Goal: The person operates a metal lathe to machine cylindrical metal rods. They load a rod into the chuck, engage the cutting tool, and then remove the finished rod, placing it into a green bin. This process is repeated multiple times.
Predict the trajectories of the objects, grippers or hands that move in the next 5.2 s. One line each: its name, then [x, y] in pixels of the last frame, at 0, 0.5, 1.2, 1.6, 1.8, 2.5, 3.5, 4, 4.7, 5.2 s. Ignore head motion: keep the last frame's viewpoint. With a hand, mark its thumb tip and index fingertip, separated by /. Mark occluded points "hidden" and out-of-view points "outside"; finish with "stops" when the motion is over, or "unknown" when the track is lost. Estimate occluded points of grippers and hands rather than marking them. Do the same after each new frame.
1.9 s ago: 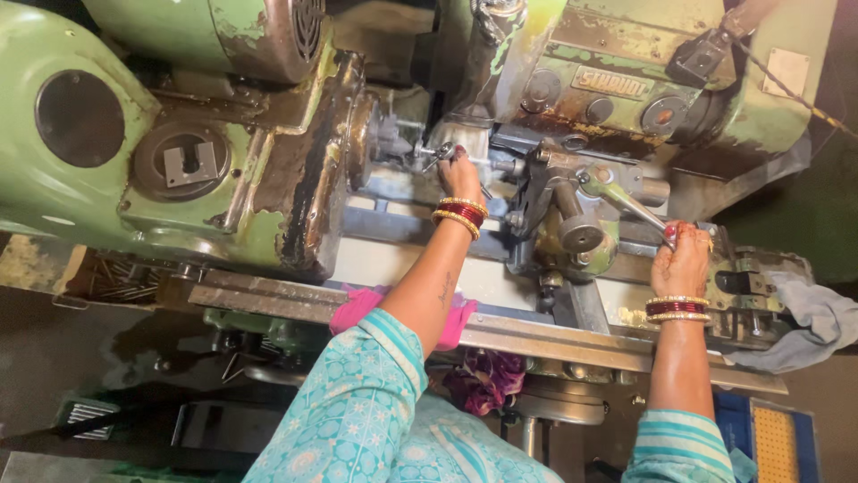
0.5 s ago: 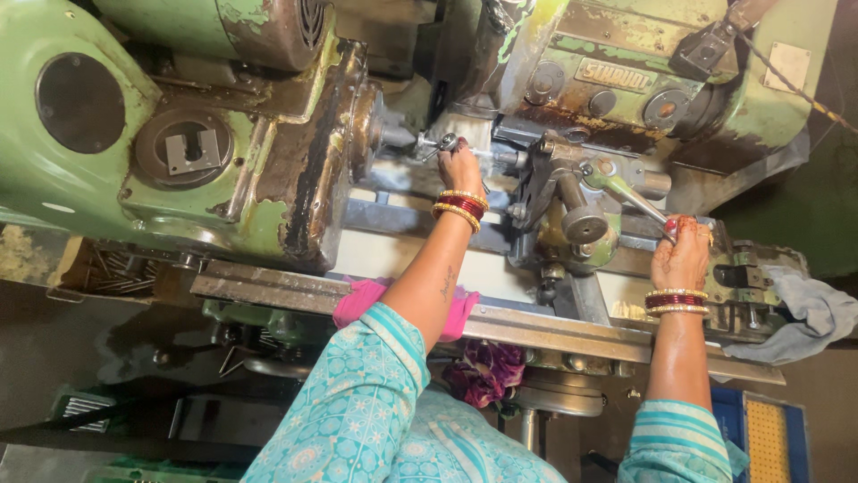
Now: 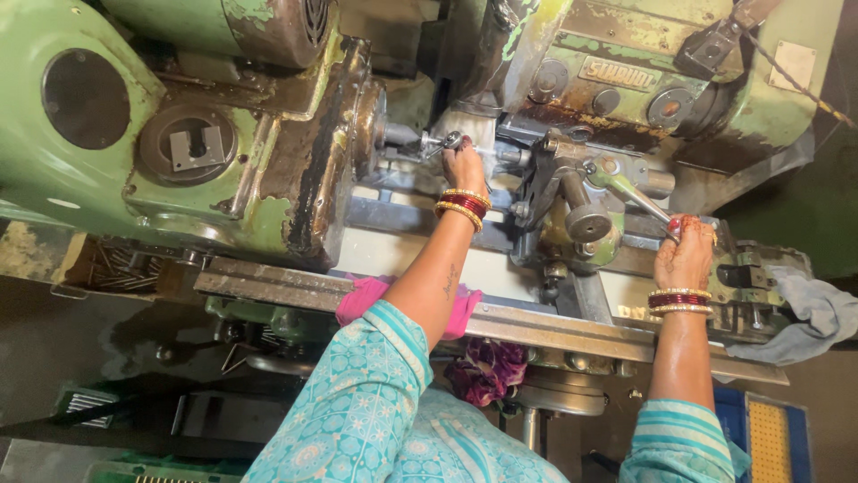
flat metal snap gauge: [197, 149] [197, 149] [197, 149] [197, 149] [197, 149] [197, 149] [197, 149] [197, 149] [193, 152] [329, 377]
steel rod: [480, 150] [480, 150] [465, 165] [461, 181] [462, 177] [466, 167] [496, 192] [291, 253] [184, 463] [280, 390]
steel rod: [481, 181] [483, 176] [439, 155] [457, 163] [455, 158] [462, 148] [457, 148] [457, 148] hidden hidden
small metal driving dog clamp: [426, 141] [426, 141] [425, 152] hidden hidden hidden hidden [292, 247] [148, 436] [242, 363]
small metal driving dog clamp: [452, 140] [451, 138] [435, 142] [423, 145] [422, 146] [428, 139] [421, 143] [421, 143] hidden hidden
left hand: [465, 137]/[463, 140] [469, 137]/[472, 139] [443, 135]/[449, 138] [441, 136]/[449, 153] [437, 139]/[445, 147] [437, 126]/[446, 133] [488, 185]/[475, 175] [312, 258]/[284, 251] [175, 420]/[178, 418] [272, 348]/[293, 340]
right hand: [679, 242]/[675, 221] [681, 242]/[678, 225] [675, 227]/[671, 220] [686, 222]/[690, 208] [690, 223]/[688, 213] [691, 215]/[686, 212] [749, 403]/[750, 405] [751, 388]/[744, 372] [220, 173]/[216, 155] [352, 372]/[333, 368]

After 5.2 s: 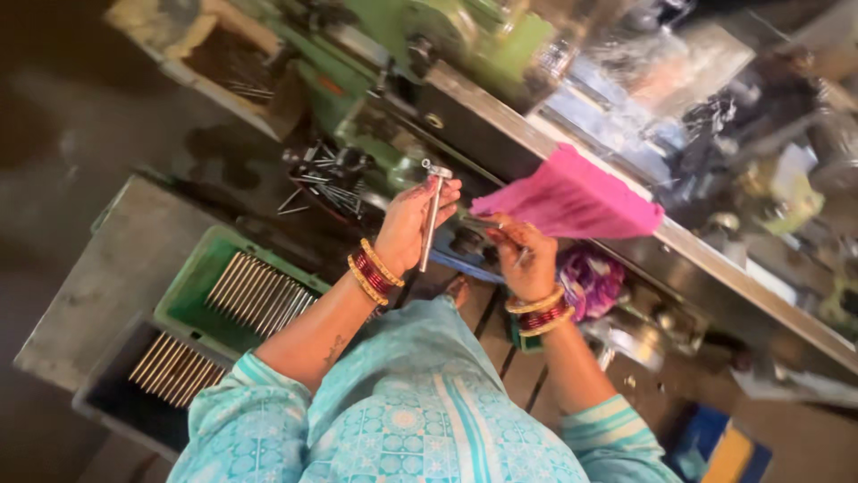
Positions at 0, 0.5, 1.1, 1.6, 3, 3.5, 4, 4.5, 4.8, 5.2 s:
flat metal snap gauge: [488, 225] [566, 221] [505, 250] [596, 253] [514, 234] [508, 263] [500, 267] [559, 112] outside hidden
steel rod: [430, 221] [444, 209] [485, 224] [412, 188] [500, 233] [468, 230] [466, 239] [384, 245] [342, 261] [320, 256]
small metal driving dog clamp: [437, 170] [438, 157] [478, 172] [403, 135] [487, 181] [479, 178] [465, 185] [383, 200] [330, 224] [312, 215]
left hand: [431, 181]/[448, 183] [450, 170]/[463, 175] [475, 180]/[486, 195] [409, 149]/[425, 161] [487, 202]/[505, 202] [468, 200]/[481, 202] [459, 200]/[472, 210] [393, 214]/[397, 214] [344, 229]/[344, 235] [324, 223]/[323, 223]
right hand: [505, 231]/[493, 219] [555, 238]/[548, 229] [516, 253]/[508, 245] [587, 263]/[583, 258] [523, 241]/[514, 237] [525, 276]/[520, 270] [531, 274]/[525, 262] [557, 126]/[551, 103] outside [495, 239]/[495, 221]

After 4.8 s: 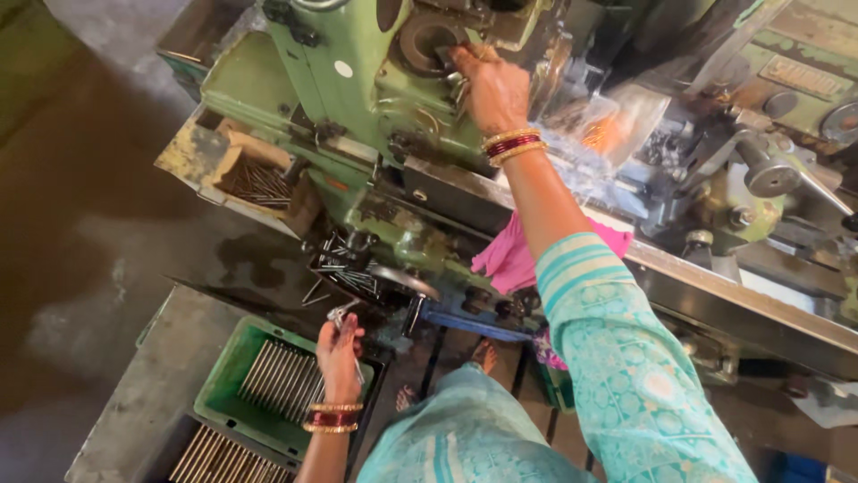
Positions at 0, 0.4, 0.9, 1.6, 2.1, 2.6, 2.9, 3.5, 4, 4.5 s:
steel rod: [351, 349] [331, 347] [354, 332] [379, 330] [426, 315] [405, 333] [400, 301] [351, 344] [324, 368] hidden
small metal driving dog clamp: [338, 315] [321, 310] [349, 298] [381, 309] [429, 314] [409, 331] [405, 298] [496, 248] [574, 271] [532, 280]
left hand: [351, 318]/[351, 324] [332, 316]/[331, 317] [367, 294]/[365, 300] [395, 304]/[384, 302] [434, 316]/[425, 297] [408, 336]/[406, 315] [412, 297]/[395, 285] [388, 351]/[381, 343] [323, 380]/[324, 370] [316, 458]/[300, 462]
right hand: [469, 66]/[454, 43] [488, 306]/[485, 289] [682, 391]/[685, 416] [558, 423]/[557, 390] [450, 315]/[449, 319] [423, 320]/[426, 323] [422, 287]/[420, 296] [508, 262]/[510, 256] [586, 284]/[589, 284] [540, 288]/[546, 290]

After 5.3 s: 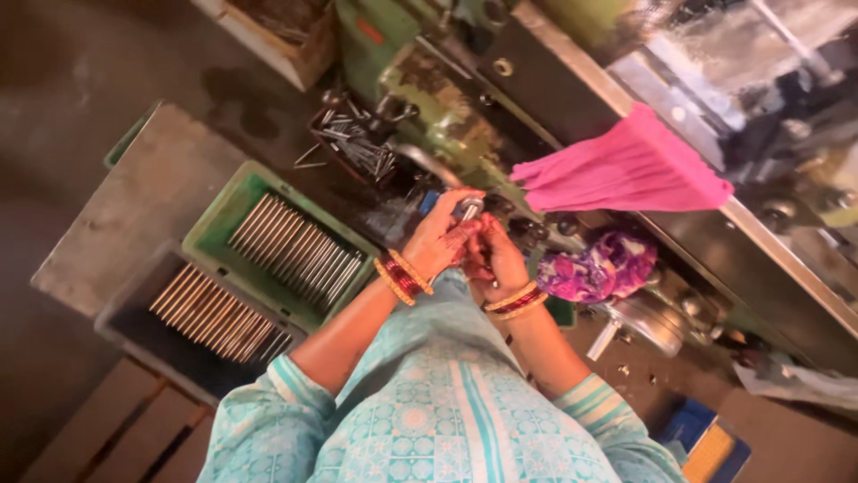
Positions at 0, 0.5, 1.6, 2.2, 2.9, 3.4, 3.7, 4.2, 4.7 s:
steel rod: [784, 30] [784, 30] [784, 30] [742, 29] [728, 41] [711, 44] [735, 42] [807, 35] [487, 165]
steel rod: [469, 213] [597, 188] [775, 46] outside [753, 9] [739, 16] [751, 10] [751, 10] hidden
small metal driving dog clamp: [471, 208] [593, 186] outside outside outside outside outside outside hidden
small metal driving dog clamp: hidden hidden outside hidden hidden hidden hidden [720, 23] [463, 162]
left hand: [476, 226]/[478, 196] [568, 207]/[555, 168] [727, 7]/[720, 20] [698, 1]/[692, 18] [679, 5]/[682, 14] [665, 10]/[667, 17] [689, 6]/[676, 18] [733, 77]/[720, 29] [474, 163]/[456, 150]
right hand: [489, 217]/[480, 226] [563, 200]/[548, 197] outside outside outside outside outside [745, 333]/[759, 327] [526, 213]/[521, 218]

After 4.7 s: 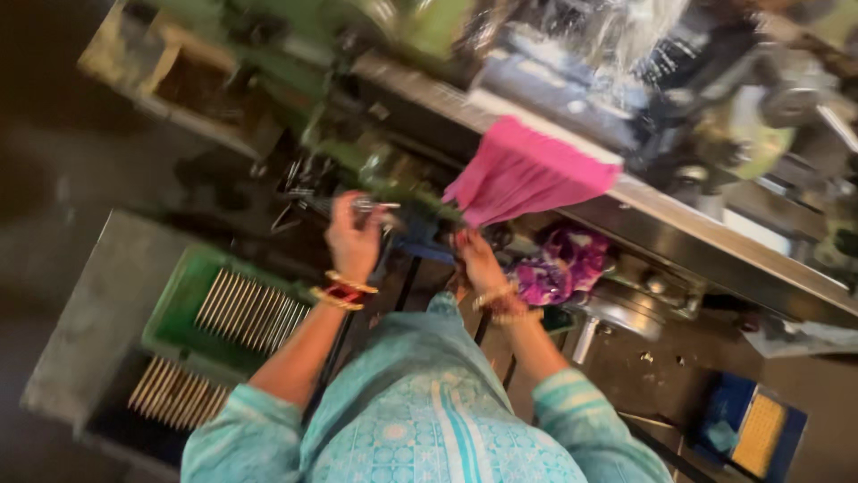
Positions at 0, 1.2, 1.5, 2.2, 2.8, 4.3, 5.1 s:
steel rod: [366, 215] [399, 276] [304, 307] hidden hidden hidden hidden
steel rod: hidden hidden hidden [305, 394] [284, 375] [403, 264] [295, 276]
small metal driving dog clamp: [367, 208] [445, 215] [532, 219] [538, 225] [550, 238] [407, 261] [297, 274]
left hand: [378, 208]/[362, 198] [408, 283]/[391, 273] [315, 307]/[319, 299] [306, 402]/[299, 407] [291, 371]/[290, 375] [420, 259]/[398, 261] [318, 254]/[298, 282]
right hand: [457, 239]/[453, 244] [466, 230]/[464, 219] [557, 233]/[561, 224] [560, 231]/[567, 233] [576, 244]/[578, 241] [427, 257]/[430, 291] [550, 307]/[554, 297]

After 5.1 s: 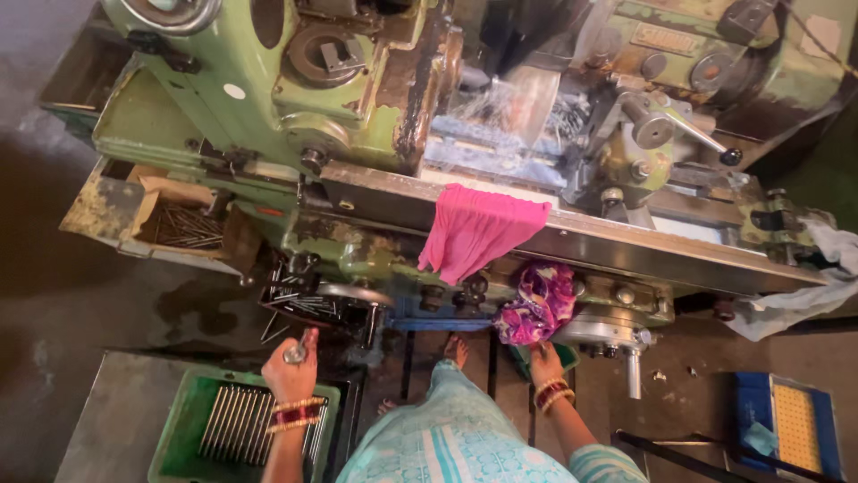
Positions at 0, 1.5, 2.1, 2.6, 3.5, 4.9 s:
tailstock lever with black knob: [693, 131] [693, 131] [693, 131] [683, 139] [678, 139] [672, 139]
steel rod: [295, 354] [327, 357] [433, 297] [527, 145] [535, 134] [539, 131]
small metal driving dog clamp: [296, 352] [328, 354] [436, 293] [508, 95] stops
left hand: [314, 329]/[298, 360] [350, 334]/[327, 361] [462, 283]/[435, 293] [532, 90]/[534, 94] [519, 100]/[516, 104] [523, 95]/[518, 102]
right hand: [533, 339]/[534, 330] [516, 357]/[514, 352] [507, 295]/[502, 289] [716, 139]/[717, 124] [716, 168]/[710, 151] [711, 172]/[706, 152]

